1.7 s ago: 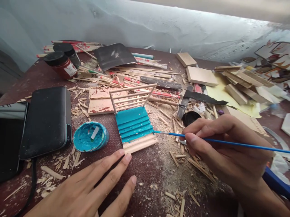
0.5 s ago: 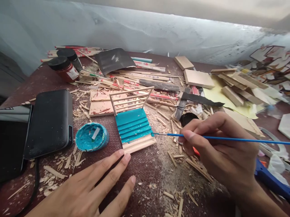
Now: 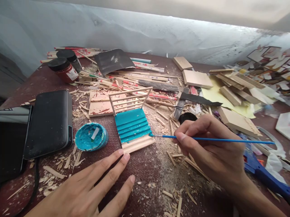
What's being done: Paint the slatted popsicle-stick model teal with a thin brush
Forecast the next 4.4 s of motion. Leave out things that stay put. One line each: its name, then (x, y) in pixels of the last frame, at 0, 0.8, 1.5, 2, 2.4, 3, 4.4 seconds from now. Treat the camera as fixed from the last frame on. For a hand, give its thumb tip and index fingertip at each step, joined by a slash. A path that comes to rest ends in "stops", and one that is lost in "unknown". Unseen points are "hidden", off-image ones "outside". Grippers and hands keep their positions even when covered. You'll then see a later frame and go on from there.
thin blue paintbrush: (212, 139) (221, 145) (222, 165) (231, 148) (237, 135) (242, 115) (194, 113)
slatted popsicle-stick model, partly teal: (132, 122) (132, 123) (132, 122) (133, 124) (138, 127) (147, 125) (145, 129)
left hand: (110, 194)/(132, 181) (115, 197)/(130, 181) (114, 191)/(131, 180) (121, 191)/(136, 186) (146, 213)/(147, 185) outside/(212, 216) (126, 117)/(148, 74)
right hand: (177, 136)/(190, 141) (179, 137)/(194, 143) (176, 145)/(189, 156) (191, 136)/(195, 135) (193, 126)/(190, 124) (210, 112)/(196, 116) (176, 115)/(173, 119)

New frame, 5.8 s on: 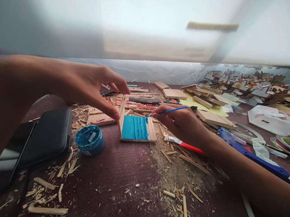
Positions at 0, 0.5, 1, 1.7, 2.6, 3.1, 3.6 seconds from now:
thin blue paintbrush: (168, 112) (165, 113) (165, 113) (169, 109) (177, 103) (168, 109) (173, 110)
left hand: (119, 114)/(126, 93) (118, 111)/(127, 91) (121, 108)/(128, 92) (118, 107)/(129, 92) (121, 111)/(130, 92) (120, 108)/(132, 92) (121, 112)/(131, 91)
right hand: (154, 114)/(153, 120) (152, 119)/(154, 125) (152, 118)/(153, 123) (154, 113)/(155, 123) (158, 109)/(158, 118) (155, 115)/(156, 124) (156, 117)/(158, 128)

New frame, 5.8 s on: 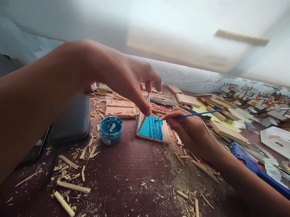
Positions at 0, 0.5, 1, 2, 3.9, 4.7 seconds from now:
thin blue paintbrush: (188, 116) (176, 115) (169, 111) (167, 109) (165, 110) (161, 112)
right hand: (168, 120)/(163, 121) (161, 120)/(155, 121) (161, 118)/(154, 117) (158, 120)/(153, 121) (159, 121)/(150, 119) (157, 125)/(146, 120)

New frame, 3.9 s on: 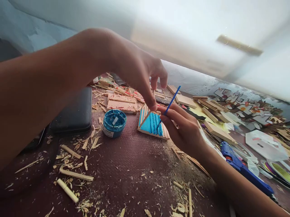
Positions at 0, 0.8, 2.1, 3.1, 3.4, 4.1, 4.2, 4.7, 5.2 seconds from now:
thin blue paintbrush: (169, 107) (165, 108) (175, 108) (175, 108) (175, 108) (188, 101) (185, 102) (183, 104) (185, 103)
right hand: (161, 118)/(153, 114) (159, 121)/(150, 116) (163, 117)/(153, 110) (163, 114)/(154, 109) (163, 115)/(154, 111) (174, 108)/(170, 110) (173, 110)/(169, 113) (173, 111)/(168, 114) (175, 110)/(171, 115)

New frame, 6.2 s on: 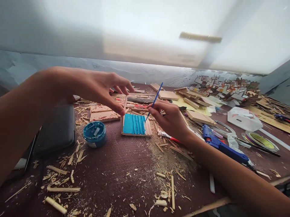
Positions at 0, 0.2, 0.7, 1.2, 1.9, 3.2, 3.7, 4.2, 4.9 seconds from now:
thin blue paintbrush: (154, 102) (155, 101) (156, 103) (156, 104) (163, 102) (153, 101) (145, 105) (140, 103) (147, 101)
left hand: (125, 112)/(132, 92) (125, 112)/(132, 93) (124, 112)/(133, 93) (125, 114)/(134, 95) (124, 113)/(133, 93) (125, 112)/(132, 94) (123, 113)/(130, 96) stops
right hand: (150, 108)/(149, 115) (150, 107)/(151, 114) (151, 107)/(150, 114) (150, 109)/(149, 113) (153, 107)/(152, 113) (148, 106)/(154, 116) (141, 107)/(152, 116) (139, 108)/(148, 115) (143, 106)/(151, 114)

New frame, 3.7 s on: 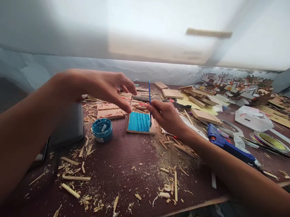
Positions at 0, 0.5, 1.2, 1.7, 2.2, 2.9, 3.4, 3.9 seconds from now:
thin blue paintbrush: (150, 103) (145, 102) (152, 100) (156, 104) (157, 102) (157, 103) (165, 97) (208, 78)
right hand: (146, 105)/(157, 114) (144, 106)/(153, 114) (148, 104)/(156, 113) (151, 104)/(157, 115) (151, 104)/(155, 114) (151, 106)/(157, 116) (159, 100)/(163, 110) (168, 89)/(167, 94)

